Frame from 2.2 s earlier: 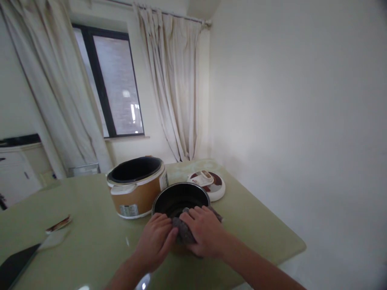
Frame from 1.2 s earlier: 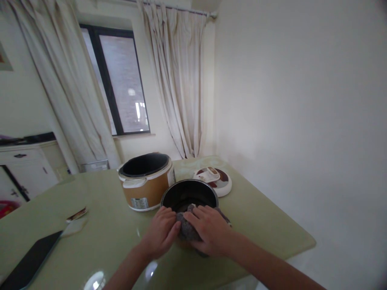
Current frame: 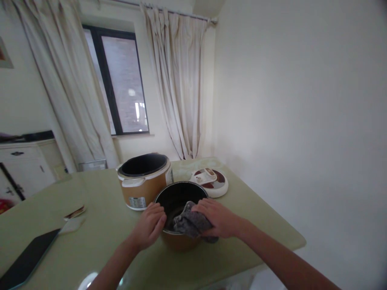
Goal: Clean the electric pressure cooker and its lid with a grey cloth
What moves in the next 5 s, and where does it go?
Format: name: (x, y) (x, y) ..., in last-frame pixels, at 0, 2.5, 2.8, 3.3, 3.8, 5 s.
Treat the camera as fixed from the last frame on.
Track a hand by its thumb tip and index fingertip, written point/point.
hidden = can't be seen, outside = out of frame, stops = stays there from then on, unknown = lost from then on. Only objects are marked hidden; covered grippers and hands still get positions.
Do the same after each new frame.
grey cloth: (193, 223) (167, 214) (192, 212) (166, 213) (197, 192) (183, 208)
gold inner pot with black lining: (183, 216) (183, 209) (183, 210) (183, 211) (184, 209) (189, 211)
left hand: (168, 216)/(163, 229) (170, 223)/(161, 208) (170, 224)/(160, 209) (170, 226)/(161, 208) (171, 224)/(165, 212) (176, 225)/(171, 212)
right hand: (196, 241)/(189, 215) (171, 221)/(168, 218) (194, 215)/(188, 217) (169, 219)/(168, 213) (189, 208)/(187, 209) (172, 211)/(171, 205)

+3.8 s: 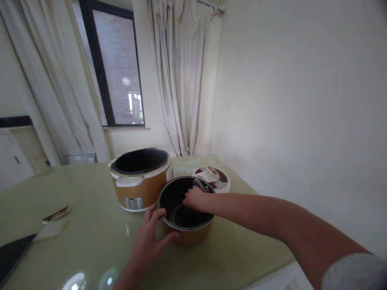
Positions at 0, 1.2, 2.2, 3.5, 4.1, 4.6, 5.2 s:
grey cloth: (200, 192) (184, 210) (205, 218) (203, 219) (180, 221) (224, 192) (207, 204)
gold inner pot with black lining: (187, 211) (193, 214) (198, 221) (195, 218) (195, 213) (191, 214) (186, 203)
left hand: (172, 228)/(165, 214) (179, 230)/(173, 216) (176, 235)/(173, 222) (179, 235)/(173, 223) (179, 231)/(171, 213) (180, 234)/(170, 214) (214, 223)/(203, 185)
right hand: (191, 210)/(188, 210) (172, 213)/(171, 206) (200, 214)/(199, 215) (195, 211)/(195, 215) (183, 222)/(173, 221) (233, 187)/(231, 181) (214, 200)/(203, 190)

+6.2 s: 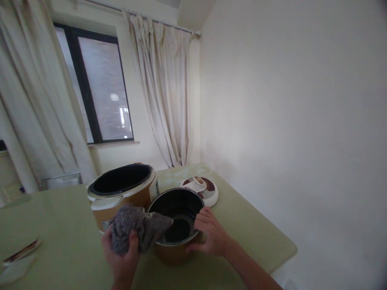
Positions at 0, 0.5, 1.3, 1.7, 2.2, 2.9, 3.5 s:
grey cloth: (136, 228) (153, 226) (165, 229) (163, 231) (157, 222) (187, 216) (188, 213)
gold inner pot with black lining: (176, 225) (186, 191) (171, 166) (169, 173) stops
gold and white pressure cooker body: (123, 195) (123, 195) (123, 195) (123, 195) (123, 195) (126, 199) (130, 217)
left hand: (132, 229)/(119, 225) (150, 224)/(141, 217) (161, 235)/(154, 217) (160, 234)/(155, 216) (157, 225)/(135, 212) (142, 189)/(133, 191) (151, 206)/(145, 201)
right hand: (184, 257)/(195, 234) (198, 190)/(206, 191) (165, 164)/(169, 165) (164, 174)/(166, 173) (165, 212)/(164, 200) (193, 202)/(191, 199) (193, 201)/(193, 197)

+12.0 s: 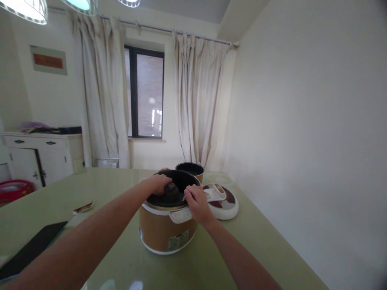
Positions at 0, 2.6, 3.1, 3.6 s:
grey cloth: (169, 192) hidden (172, 181) (182, 191)

